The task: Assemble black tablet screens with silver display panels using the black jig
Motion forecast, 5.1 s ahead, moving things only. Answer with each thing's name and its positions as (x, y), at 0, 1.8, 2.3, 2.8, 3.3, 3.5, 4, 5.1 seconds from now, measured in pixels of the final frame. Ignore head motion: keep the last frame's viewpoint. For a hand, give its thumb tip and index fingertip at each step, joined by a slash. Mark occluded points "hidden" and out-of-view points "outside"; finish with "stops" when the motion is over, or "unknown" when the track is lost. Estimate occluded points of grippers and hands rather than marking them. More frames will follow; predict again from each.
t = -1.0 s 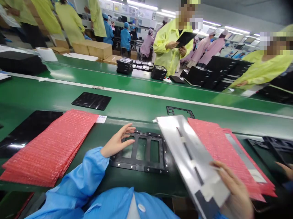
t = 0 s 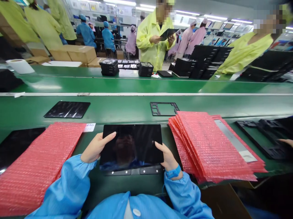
black tablet screen with silver back: (132, 147) (154, 126) (164, 124) (166, 125) (162, 128) (147, 139) (136, 152) (137, 151)
black plastic tablet frame: (165, 109) (122, 127) (125, 152) (133, 153) (132, 151) (118, 158) hidden hidden
left hand: (117, 133)/(119, 136) (107, 128)/(111, 120) (105, 148)/(108, 140) (112, 149)/(113, 140) (114, 145)/(115, 139) (110, 139)/(119, 137) (116, 148)/(116, 141) (116, 149)/(115, 142)
right hand: (155, 142)/(150, 139) (167, 142)/(165, 137) (168, 155)/(179, 142) (172, 155)/(183, 142) (171, 153)/(180, 142) (167, 147)/(166, 141) (152, 152)/(158, 140) (150, 153)/(158, 143)

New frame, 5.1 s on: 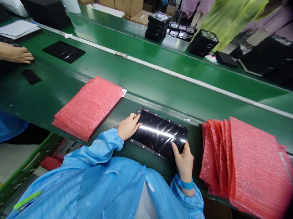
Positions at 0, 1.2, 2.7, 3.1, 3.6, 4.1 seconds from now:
black tablet screen with silver back: (159, 134) (161, 132) (164, 139) (167, 130) (167, 127) (172, 128)
left hand: (140, 123)/(140, 115) (140, 127)/(142, 117) (145, 122)/(147, 118) (137, 110)/(140, 108) (133, 110)/(138, 106) (136, 110)/(140, 106)
right hand: (173, 143)/(183, 137) (169, 146)/(177, 134) (171, 126)/(174, 119) (197, 146)/(200, 137) (186, 154)/(182, 142) (192, 150)/(184, 142)

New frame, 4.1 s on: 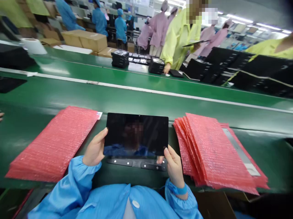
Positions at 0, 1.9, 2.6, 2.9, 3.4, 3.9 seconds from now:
black tablet screen with silver back: (136, 135) (134, 103) (135, 106) stops
red bubble wrap bag: (216, 151) (216, 151) (211, 143) (190, 142) (150, 145) outside
black tablet screen with silver back: hidden hidden hidden hidden (151, 146) (156, 132)
left hand: (109, 129)/(114, 125) (129, 96)/(125, 92) (195, 138)/(199, 141) (184, 137)/(189, 136) (140, 146)/(138, 134) (39, 136)/(17, 120)

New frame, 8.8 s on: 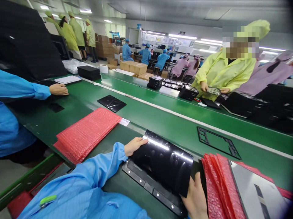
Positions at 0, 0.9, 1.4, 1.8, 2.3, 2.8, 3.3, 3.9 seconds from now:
black tablet screen with silver back: (163, 162) (161, 159) (161, 159) (162, 162) (164, 162) (162, 160) (162, 160) (168, 161)
black plastic tablet frame: (218, 142) (218, 142) (218, 142) (218, 142) (218, 142) (218, 142) (195, 128) (184, 128)
left hand: (150, 140)/(151, 145) (144, 138)/(151, 142) (144, 138)/(148, 140) (144, 138)/(151, 142) (143, 137)/(151, 144) (149, 133)/(153, 144) (178, 122)/(171, 117) (169, 113)/(168, 117)
right hand: (193, 172)/(179, 165) (180, 171)/(178, 165) (180, 172)/(177, 164) (181, 172)/(178, 164) (180, 173)/(181, 163) (185, 171)/(179, 164) (197, 180)/(186, 169) (206, 182)/(192, 167)

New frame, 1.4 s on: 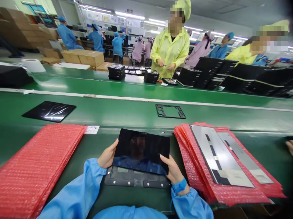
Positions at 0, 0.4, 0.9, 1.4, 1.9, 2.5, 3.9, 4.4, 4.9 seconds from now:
black tablet screen with silver back: (142, 151) (144, 154) (145, 153) (143, 152) (142, 154) (148, 152) (179, 138) (142, 159) (140, 160)
black plastic tablet frame: (170, 111) (170, 111) (170, 111) (170, 111) (162, 110) (153, 114) (144, 164) hidden hidden
left hand: (119, 140)/(126, 138) (119, 140)/(129, 140) (118, 140)/(129, 142) (123, 132)/(131, 141) (149, 108)/(142, 105) (138, 103)/(139, 106) (119, 150)/(118, 144) (122, 149)/(126, 141) (120, 153)/(120, 146)
right hand: (160, 155)/(157, 148) (161, 155)/(158, 148) (160, 156)/(160, 145) (164, 152)/(158, 147) (173, 156)/(165, 150) (179, 154)/(168, 146) (186, 169)/(198, 156) (161, 161)/(160, 152) (158, 161)/(162, 151)

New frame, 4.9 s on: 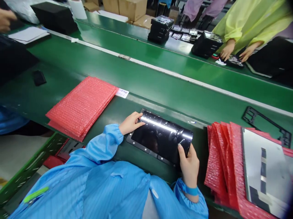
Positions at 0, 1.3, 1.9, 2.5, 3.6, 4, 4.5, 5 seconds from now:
black tablet screen with silver back: (161, 137) (160, 137) (159, 135) (162, 138) (167, 141) (166, 134) (165, 135) (171, 155)
left hand: (144, 123)/(144, 117) (144, 124)/(143, 118) (144, 129)/(145, 117) (146, 135)/(146, 117) (147, 124)/(147, 118) (140, 120)/(145, 114) (139, 121)/(144, 116) (156, 145)/(157, 135)
right hand: (180, 146)/(187, 139) (177, 146)/(186, 141) (172, 153)/(182, 138) (174, 157)/(184, 143) (202, 145)/(201, 140) (199, 170)/(199, 154) (205, 173)/(198, 156) (228, 170)/(209, 163)

